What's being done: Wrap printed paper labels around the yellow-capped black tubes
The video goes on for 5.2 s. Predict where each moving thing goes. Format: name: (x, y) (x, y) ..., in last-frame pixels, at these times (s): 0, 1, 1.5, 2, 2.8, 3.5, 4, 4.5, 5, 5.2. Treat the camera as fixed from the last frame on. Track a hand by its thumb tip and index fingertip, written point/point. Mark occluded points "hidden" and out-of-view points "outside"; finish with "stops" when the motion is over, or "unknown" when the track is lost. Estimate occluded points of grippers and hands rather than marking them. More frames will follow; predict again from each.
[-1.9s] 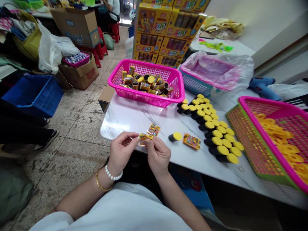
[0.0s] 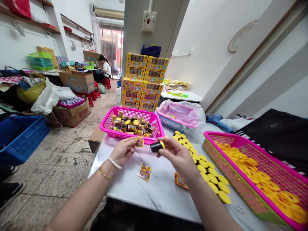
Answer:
yellow-capped black tube: (157, 146) (154, 143) (151, 147) (149, 146) (143, 147) (142, 154) (145, 152) (147, 154) hidden hidden
printed yellow label sleeve: (140, 141) (141, 144) (143, 146) (145, 145) (142, 146) (141, 153) (145, 151) (147, 154) hidden hidden
left hand: (140, 140)/(138, 140) (141, 142)/(141, 143) (142, 142)/(141, 145) (143, 141)/(140, 141) (149, 150)/(147, 143) (143, 139)/(144, 150) (145, 142)/(144, 154) (144, 145)/(141, 151) (147, 168)/(146, 170) (147, 158)/(146, 159)
right hand: (158, 150)/(157, 141) (157, 144)/(156, 142) (150, 147)/(154, 145) (147, 151)/(154, 146) (146, 152)/(146, 149) (144, 159)/(146, 151) (148, 153)/(148, 150) (146, 157)/(144, 152) (159, 138)/(161, 133) (163, 144)/(160, 144)

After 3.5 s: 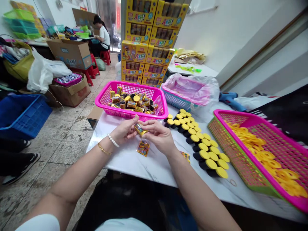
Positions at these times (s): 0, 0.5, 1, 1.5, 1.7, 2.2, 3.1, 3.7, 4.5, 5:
yellow-capped black tube: (140, 130) (144, 129) (147, 131) hidden hidden hidden hidden hidden hidden hidden
printed yellow label sleeve: (139, 130) (144, 128) (146, 131) hidden hidden hidden hidden hidden hidden hidden
printed yellow label sleeve: (143, 148) (143, 148) (143, 148) (143, 148) (144, 145) (144, 149) (155, 125) (152, 126) (148, 125) (147, 125)
left hand: (142, 115)/(143, 127) (144, 118)/(143, 131) (144, 122)/(141, 128) (146, 145)/(145, 146) (146, 135)/(145, 136) (141, 150)/(142, 149) (146, 123)/(144, 128) (145, 122)/(145, 126) (146, 124)/(143, 125) (146, 125)/(144, 125)
right hand: (143, 136)/(144, 128) (147, 129)/(148, 126) (145, 134)/(143, 129) (161, 115)/(163, 109) (165, 121)/(161, 121) (155, 126)/(155, 128) (158, 118)/(153, 129) (153, 122)/(151, 131) (146, 128)/(145, 129) (148, 128)/(146, 132)

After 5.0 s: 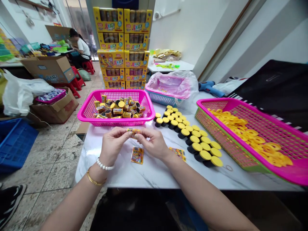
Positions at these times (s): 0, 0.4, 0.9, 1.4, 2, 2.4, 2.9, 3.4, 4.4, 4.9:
yellow-capped black tube: (159, 123) (159, 121) (154, 124) (152, 135) (148, 133) (155, 118) (150, 123) (151, 123) (149, 125) (147, 125)
printed yellow label sleeve: (133, 132) (135, 135) (134, 131) (145, 123) (143, 123) (141, 123) (140, 123) (141, 123) stops
left hand: (132, 132)/(131, 132) (133, 134)/(133, 134) (133, 131)/(133, 134) (145, 120)/(142, 128) (145, 121)/(141, 127) (141, 121)/(138, 122) (140, 121)/(138, 122) (142, 121)/(138, 123) (141, 120)/(140, 125) (145, 128)/(144, 121)
right hand: (135, 135)/(135, 139) (158, 122)/(159, 118) (154, 122)/(157, 121) (144, 123)/(142, 127) (143, 126)/(139, 125) (161, 117)/(157, 113) (152, 122)/(154, 119) (152, 122)/(153, 119) (149, 126)/(153, 120) (149, 130)/(151, 119)

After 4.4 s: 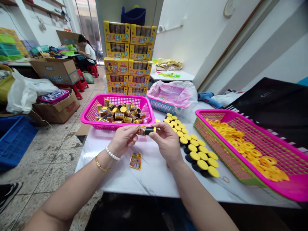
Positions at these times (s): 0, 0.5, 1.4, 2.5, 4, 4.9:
yellow-capped black tube: (149, 131) (148, 131) (139, 130) (140, 136) (145, 126) hidden
printed yellow label sleeve: (136, 161) (136, 161) (136, 161) (136, 161) (136, 161) (143, 147)
left hand: (142, 126)/(140, 131) (145, 134)/(144, 127) (145, 136)/(142, 126) (141, 125)/(142, 137) (138, 141)/(131, 144) (139, 144)/(140, 146)
right hand: (149, 132)/(153, 127) (149, 136)/(152, 126) (144, 131)/(144, 130) (142, 140)/(144, 137) (148, 123)/(149, 121) (152, 144)/(152, 149)

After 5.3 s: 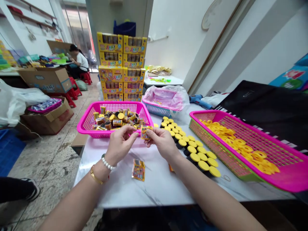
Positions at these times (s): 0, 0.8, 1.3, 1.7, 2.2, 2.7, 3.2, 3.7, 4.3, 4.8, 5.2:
yellow-capped black tube: (164, 126) (164, 126) (164, 126) (164, 126) (164, 126) (164, 126) (164, 126) (164, 126) (163, 130) (158, 132) (155, 132)
printed yellow label sleeve: (146, 133) (150, 136) (148, 136) (150, 136) (148, 137) (148, 136) (147, 136) (147, 138) (145, 139) (140, 133) (139, 132)
left hand: (138, 133)/(137, 133) (145, 135)/(141, 138) (147, 137)/(142, 138) (141, 132)/(136, 133) (143, 133)/(140, 136) (142, 134)/(139, 134) (144, 137)/(141, 137) (142, 137)/(141, 138) (145, 138)/(141, 141) (138, 132)/(132, 134) (137, 133)/(134, 133)
right hand: (144, 130)/(143, 135) (150, 133)/(146, 141) (146, 137)/(142, 143) (147, 135)/(143, 141) (146, 137)/(143, 145) (145, 137)/(144, 146) (144, 138)/(143, 146) (142, 141)/(140, 146) (160, 132)/(160, 128) (156, 135)/(154, 130) (158, 134)/(154, 126)

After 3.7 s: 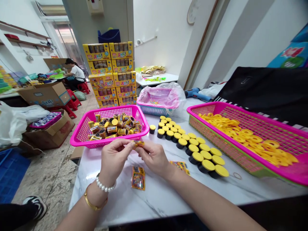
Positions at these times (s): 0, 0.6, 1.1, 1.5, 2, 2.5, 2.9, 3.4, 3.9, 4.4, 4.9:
yellow-capped black tube: (161, 133) (159, 132) (154, 135) (144, 138) (140, 141) (136, 145) (139, 144) (129, 150) (128, 149) (129, 151) (128, 159)
printed yellow label sleeve: (139, 144) (136, 146) (132, 139) (133, 138) (134, 141) (135, 143) (136, 142) (131, 147) (130, 145) (132, 147) (133, 154)
left hand: (134, 144)/(134, 144) (137, 144)/(135, 147) (130, 138)/(125, 141) (130, 139)/(127, 140) (132, 141)/(129, 142) (132, 140)/(132, 143) (136, 144)/(133, 137) (140, 150)/(136, 145) (140, 149)/(137, 142) (139, 150)/(137, 145) (134, 143)/(136, 150)
right hand: (135, 148)/(134, 154) (158, 134)/(157, 130) (153, 138)/(151, 133) (150, 139)/(146, 130) (144, 143)/(143, 134) (142, 146)/(140, 138) (143, 148)/(141, 136) (138, 152)/(137, 144) (136, 149)/(138, 145) (137, 147)/(138, 148) (139, 155)/(139, 149)

